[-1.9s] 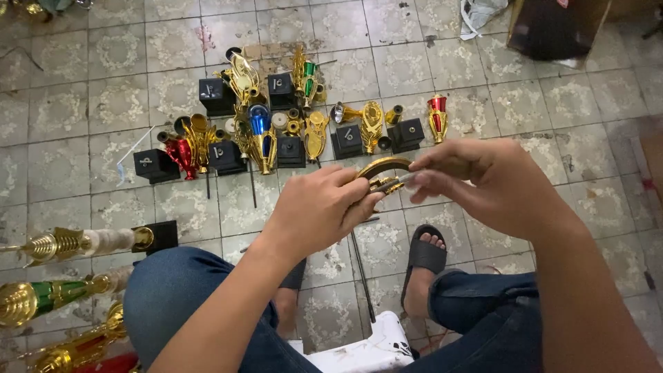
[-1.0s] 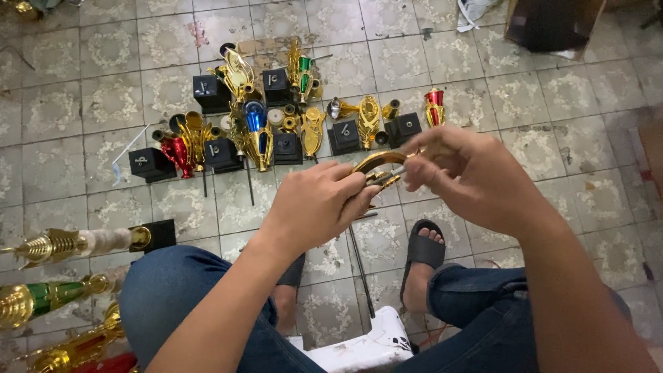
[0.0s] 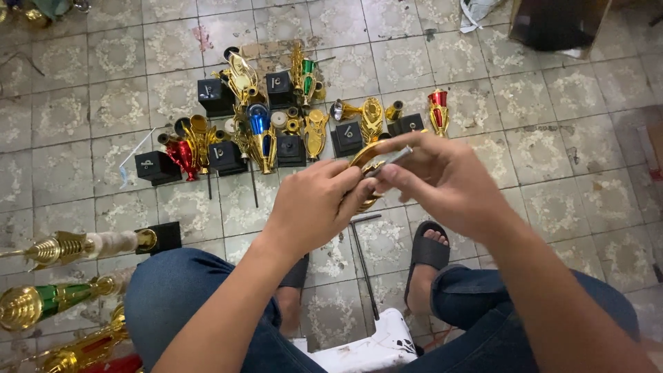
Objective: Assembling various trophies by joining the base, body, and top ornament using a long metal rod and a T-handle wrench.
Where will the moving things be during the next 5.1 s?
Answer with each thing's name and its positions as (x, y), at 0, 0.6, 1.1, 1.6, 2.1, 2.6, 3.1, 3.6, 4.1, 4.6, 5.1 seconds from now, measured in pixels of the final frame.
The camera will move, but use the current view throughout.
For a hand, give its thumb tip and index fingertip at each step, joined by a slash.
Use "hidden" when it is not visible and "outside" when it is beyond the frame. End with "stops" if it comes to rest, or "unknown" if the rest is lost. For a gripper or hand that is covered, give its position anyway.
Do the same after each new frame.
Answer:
gold crescent and star trophy topper: (366, 163) (280, 106) (294, 103) (302, 88) (302, 80) (316, 87) (321, 133) (318, 130) (307, 124) (321, 127) (316, 125)
long metal rod: (400, 156) (402, 215) (400, 224) (401, 224) (395, 218) (397, 234) (392, 276) (396, 264) stops
left hand: (367, 182)/(354, 189) (311, 130)/(269, 92) (329, 137)/(288, 91) (340, 135)/(336, 112) (345, 138)/(343, 114) (347, 141)/(350, 120) (344, 180)/(355, 171) (355, 187)/(355, 168) (344, 177)/(344, 161) (354, 190)/(355, 168) (349, 185)/(351, 164)
right hand: (384, 179)/(378, 152) (372, 173)/(361, 172) (352, 177)/(346, 174) (360, 169)/(358, 153) (372, 157)/(353, 167) (370, 162)/(353, 180) (369, 211)/(365, 220) (371, 204)/(359, 210) (366, 206)/(356, 209) (369, 197)/(356, 210) (367, 193)/(353, 209)

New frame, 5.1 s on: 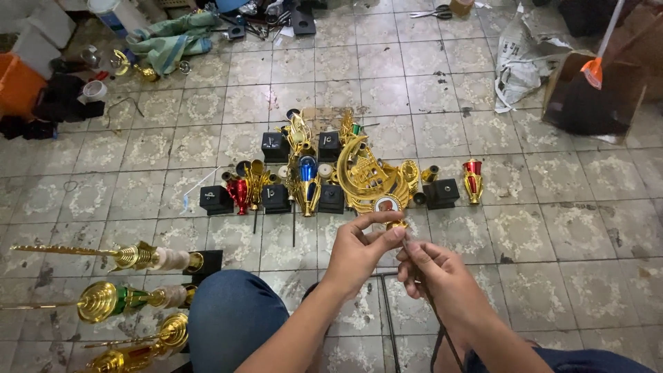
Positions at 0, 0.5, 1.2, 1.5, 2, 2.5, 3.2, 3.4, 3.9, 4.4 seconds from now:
gold crescent and star trophy topper: (374, 181) (356, 170) (348, 167) (353, 169) (355, 168) (357, 169) (354, 170) (354, 171) (364, 159) (366, 160)
long metal rod: (436, 314) (426, 309) (420, 308) (418, 307) (422, 305) (423, 308) (426, 309) (425, 304) (413, 303) (413, 302)
left hand: (399, 236)/(400, 218) (383, 220)/(384, 203) (376, 217)/(378, 197) (379, 219)/(381, 200) (383, 221)/(385, 201) (386, 223)/(387, 201) (383, 224)/(385, 204) (383, 223)/(384, 204) (371, 206)/(372, 178) (375, 211)/(374, 182)
right hand: (413, 246)/(398, 260) (396, 233)/(384, 243) (379, 236)/(376, 241) (394, 229)/(381, 248) (396, 229)/(385, 243) (394, 232)/(381, 247) (387, 242)/(386, 242) (393, 236)/(386, 242) (389, 230)/(382, 238) (388, 235)/(386, 237)

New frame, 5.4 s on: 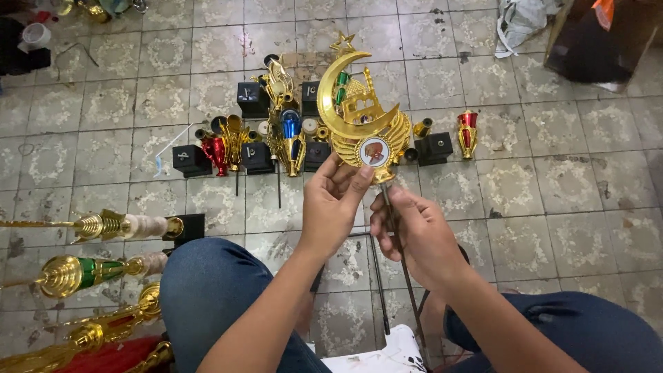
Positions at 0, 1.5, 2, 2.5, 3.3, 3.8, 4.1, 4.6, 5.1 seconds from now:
gold crescent and star trophy topper: (362, 114) (360, 116) (363, 115) (361, 114) (119, 121) (124, 112) (306, 102) (335, 105) (323, 121)
long metal rod: (405, 267) (404, 269) (395, 264) (391, 260) (278, 206) (244, 191) (270, 175) (301, 178) (325, 180)
left hand: (370, 171)/(351, 140) (366, 169)/(359, 149) (366, 171)/(362, 150) (367, 171)/(361, 151) (150, 148)/(162, 138) (137, 143)/(118, 125) (289, 146)/(290, 139) (310, 149)/(314, 139) (321, 158)/(316, 151)
right hand: (396, 188)/(376, 207) (388, 191)/(367, 205) (376, 200)/(377, 209) (376, 200)/(365, 204) (355, 254)/(356, 260) (387, 251)/(402, 255) (382, 278)/(389, 266) (455, 168)/(458, 168) (457, 161)/(457, 158)

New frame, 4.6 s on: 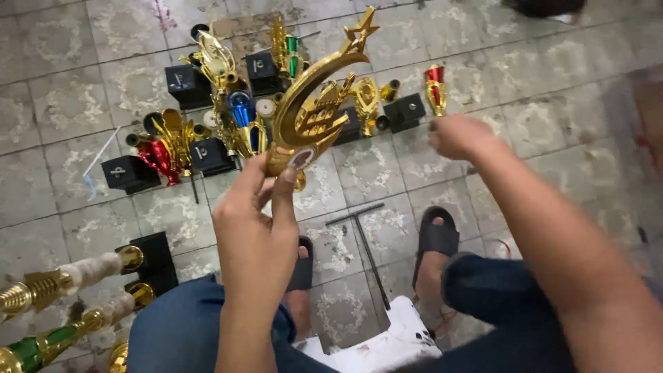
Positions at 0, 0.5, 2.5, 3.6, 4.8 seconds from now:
gold crescent and star trophy topper: (314, 112) (291, 120) (189, 139) (51, 72) (221, 41)
long metal rod: (285, 207) (312, 197) (304, 213) (290, 138) (365, 153)
red cone trophy body with gold cap: (434, 79) (434, 79) (467, 80) (428, 177) (411, 200)
gold openwork trophy body holder: (437, 100) (437, 100) (488, 85) (461, 174) (448, 196)
left hand: (292, 175)/(295, 160) (300, 170)/(292, 161) (249, 200)/(231, 182) (117, 115)/(91, 89) (273, 95)/(259, 78)
right hand: (437, 139)/(438, 137) (428, 123)/(427, 119) (471, 99)/(477, 62) (436, 198)/(423, 156) (422, 224)/(411, 174)

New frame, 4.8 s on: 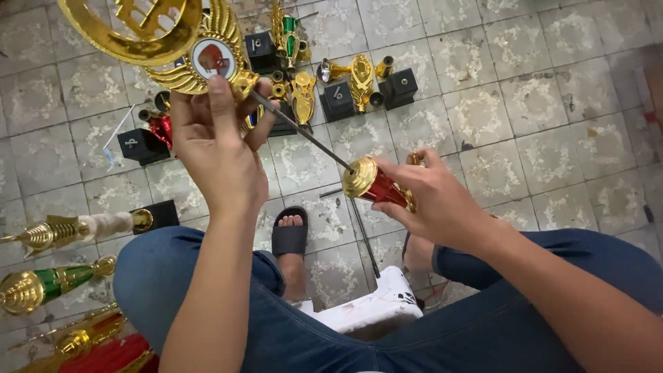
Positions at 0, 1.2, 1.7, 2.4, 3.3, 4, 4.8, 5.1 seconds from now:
gold crescent and star trophy topper: (166, 31) (328, 63) (330, 60) (219, 14) (20, 98) (28, 100) (22, 107) (28, 104)
long metal rod: (311, 138) (417, 252) (423, 257) (348, 223) (284, 168) (295, 165) (295, 150) (292, 152)
red cone trophy body with gold cap: (377, 186) (378, 171) (382, 169) (305, 145) (160, 118) (174, 120) stops
gold openwork trophy body holder: (411, 184) (416, 190) (418, 188) (409, 183) (389, 176) (394, 178) (385, 169) (377, 174)
left hand: (216, 81)/(209, 66) (354, 132)/(343, 112) (371, 148)/(360, 137) (287, 109)/(283, 83) (68, 99)/(119, 73) (85, 103)/(130, 80) (78, 109)/(114, 85) (86, 106)/(123, 85)
right hand: (379, 209)/(370, 161) (373, 205)/(390, 153) (376, 198)/(397, 147) (387, 191)/(385, 132) (377, 195)/(378, 145) (383, 175)/(393, 158) (373, 200)/(382, 160) (372, 212)/(377, 156)

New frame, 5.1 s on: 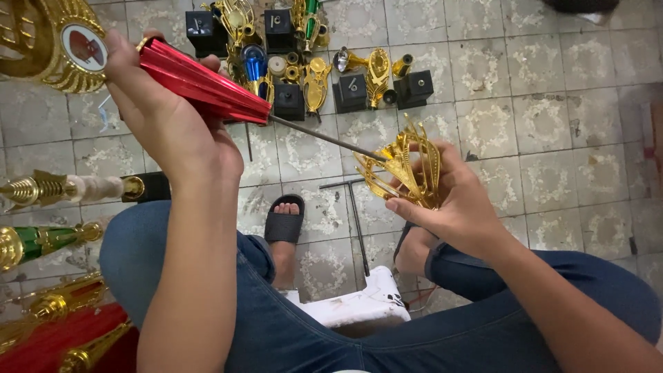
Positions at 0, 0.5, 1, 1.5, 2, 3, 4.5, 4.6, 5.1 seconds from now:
gold crescent and star trophy topper: (47, 41) (128, 34) (126, 36) (130, 34) (131, 34) (127, 36) (333, 40) (335, 42) (331, 45)
long metal rod: (326, 138) (333, 157) (333, 157) (332, 157) (331, 159) (335, 156) (429, 254) (429, 256) (436, 260)
red cone trophy body with gold cap: (205, 83) (255, 93) (255, 93) (255, 94) (253, 95) (255, 97) (385, 145) stops
gold openwork trophy body holder: (405, 172) (384, 197) (383, 196) (382, 198) (382, 201) (385, 195) (399, 182) stops
left hand: (117, 54)/(153, 37) (189, 47)/(217, 37) (189, 49)/(215, 39) (194, 49)/(214, 40) (190, 47)/(216, 43) (190, 51)/(202, 37) (373, 115)/(380, 105) (373, 115)/(378, 109) (372, 119)/(379, 117)
right hand: (395, 211)/(407, 153) (404, 203)/(387, 180) (400, 201)/(385, 178) (400, 203)/(384, 182) (400, 203)/(381, 183) (403, 194)/(387, 177) (399, 202)/(393, 178) stops

